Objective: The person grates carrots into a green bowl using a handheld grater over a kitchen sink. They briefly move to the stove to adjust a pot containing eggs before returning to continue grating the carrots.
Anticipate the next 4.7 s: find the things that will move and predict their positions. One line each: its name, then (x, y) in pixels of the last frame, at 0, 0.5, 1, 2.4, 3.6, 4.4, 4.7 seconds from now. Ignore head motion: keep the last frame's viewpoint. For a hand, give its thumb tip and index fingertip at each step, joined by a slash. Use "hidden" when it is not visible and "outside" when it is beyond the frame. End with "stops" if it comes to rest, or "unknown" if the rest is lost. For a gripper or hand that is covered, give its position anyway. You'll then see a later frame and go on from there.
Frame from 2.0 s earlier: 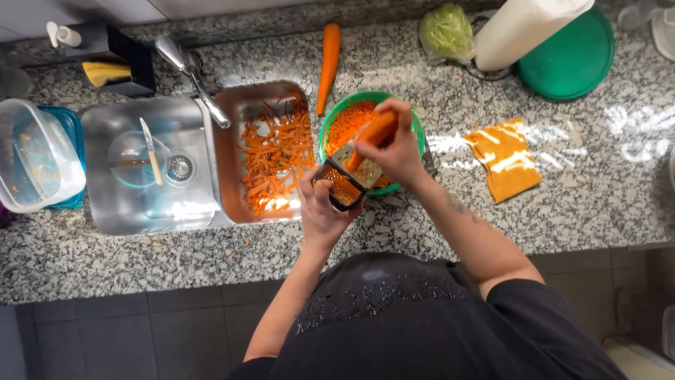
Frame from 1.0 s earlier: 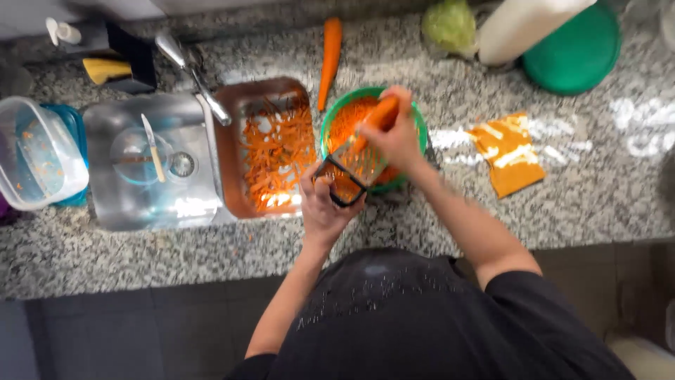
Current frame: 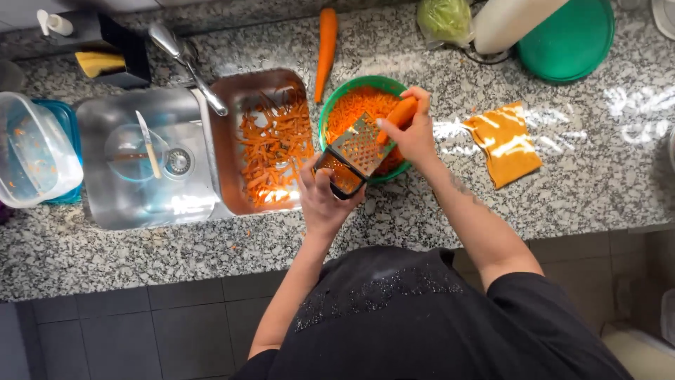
peeled carrot: (398, 117) (384, 140) (401, 113) (368, 127) (381, 115) (389, 120) (386, 125)
left hand: (363, 183)/(329, 179) (364, 183)/(334, 177) (372, 184)/(342, 185) (368, 182)/(337, 180) stops
right hand: (379, 121)/(406, 97) (360, 151)/(386, 118) (383, 125)/(405, 97) (349, 140)/(367, 110) (363, 128)/(380, 98) (371, 129)/(389, 103) (362, 138)/(383, 110)

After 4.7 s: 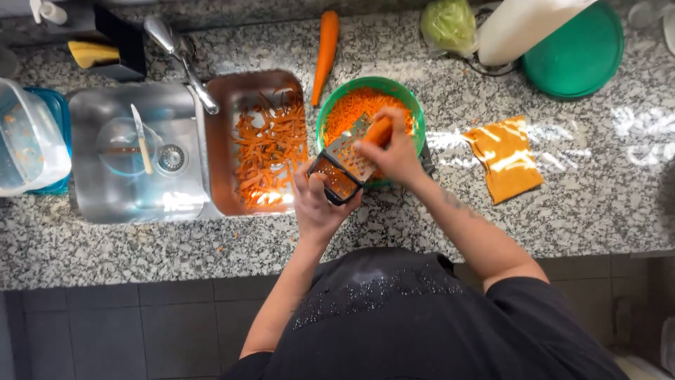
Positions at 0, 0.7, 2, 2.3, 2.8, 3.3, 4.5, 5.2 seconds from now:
peeled carrot: (378, 133) (378, 118) (365, 119) (372, 123) (386, 120) (374, 134) (370, 140) (373, 123)
right hand: (352, 146)/(375, 118) (358, 124)/(375, 116) (351, 124)/(360, 120) (355, 127)/(365, 120) (372, 126)/(382, 123) (359, 143)/(370, 136) (362, 141)/(370, 134) (362, 128)/(367, 118)

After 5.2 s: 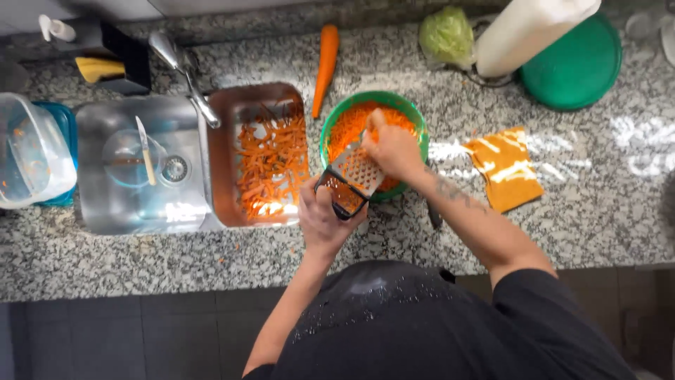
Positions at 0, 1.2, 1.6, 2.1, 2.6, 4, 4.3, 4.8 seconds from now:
metal box grater with black handle: (352, 179) (355, 177) (356, 180) (356, 182) (351, 187) (364, 172) stops
peeled carrot: (372, 136) (371, 134) (363, 142) (371, 140) (353, 159) (407, 122) (436, 122) (403, 141)
right hand: (361, 141)/(367, 131) (358, 136)/(367, 127) (357, 144)/(369, 136) (363, 143)/(373, 133) (351, 162)/(362, 153) (397, 125)/(400, 121) (432, 120)/(427, 122) (396, 143)/(404, 141)

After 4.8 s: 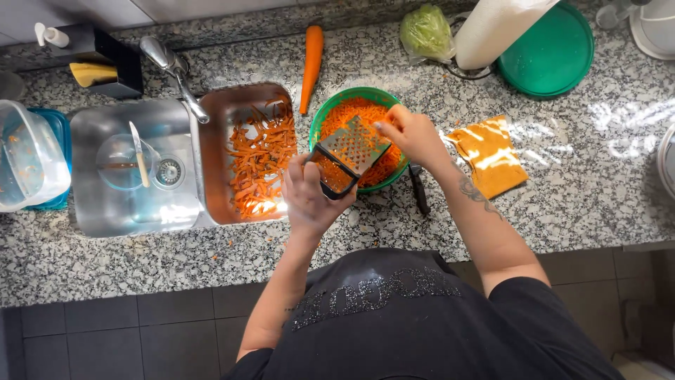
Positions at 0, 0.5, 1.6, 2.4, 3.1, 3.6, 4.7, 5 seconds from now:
metal box grater with black handle: (347, 155) (338, 159) (336, 166) (337, 164) stops
peeled carrot: (384, 127) (358, 126) hidden hidden (366, 149) (373, 151) (377, 144) (378, 146)
right hand: (377, 128)/(385, 127) (358, 129)/(375, 138) (349, 137)/(362, 146) (346, 140)/(360, 151) (367, 146)/(371, 137) (371, 155)/(373, 147) (371, 148)/(379, 145) (374, 149)/(385, 150)

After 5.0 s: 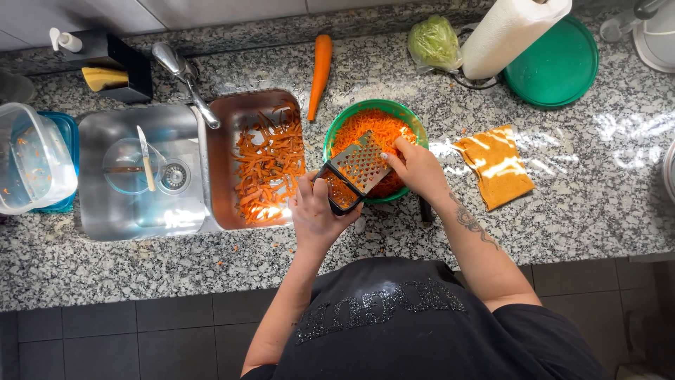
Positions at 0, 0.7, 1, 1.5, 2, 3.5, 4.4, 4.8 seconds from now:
peeled carrot: (389, 154) (372, 161) (365, 162) hidden hidden (378, 148) (352, 164) (373, 148)
right hand: (385, 157)/(395, 158) (365, 153)/(380, 157) (362, 152)/(373, 158) (386, 135)/(384, 120) (345, 137)/(355, 131) (370, 145)/(389, 147) (345, 167)/(367, 168) (367, 150)/(387, 156)

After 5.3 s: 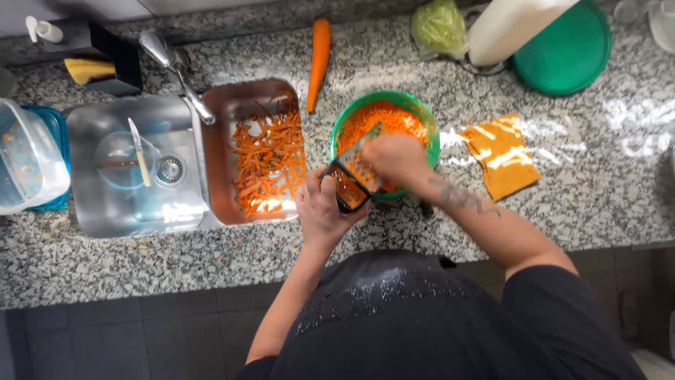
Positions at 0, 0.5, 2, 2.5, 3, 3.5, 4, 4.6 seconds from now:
right hand: (359, 152)/(381, 163) (360, 155)/(385, 167) (382, 150)/(381, 147) (387, 156)/(384, 148) (391, 153)/(392, 152) (381, 142)/(395, 154) (370, 154)/(385, 164) (373, 140)/(388, 153)

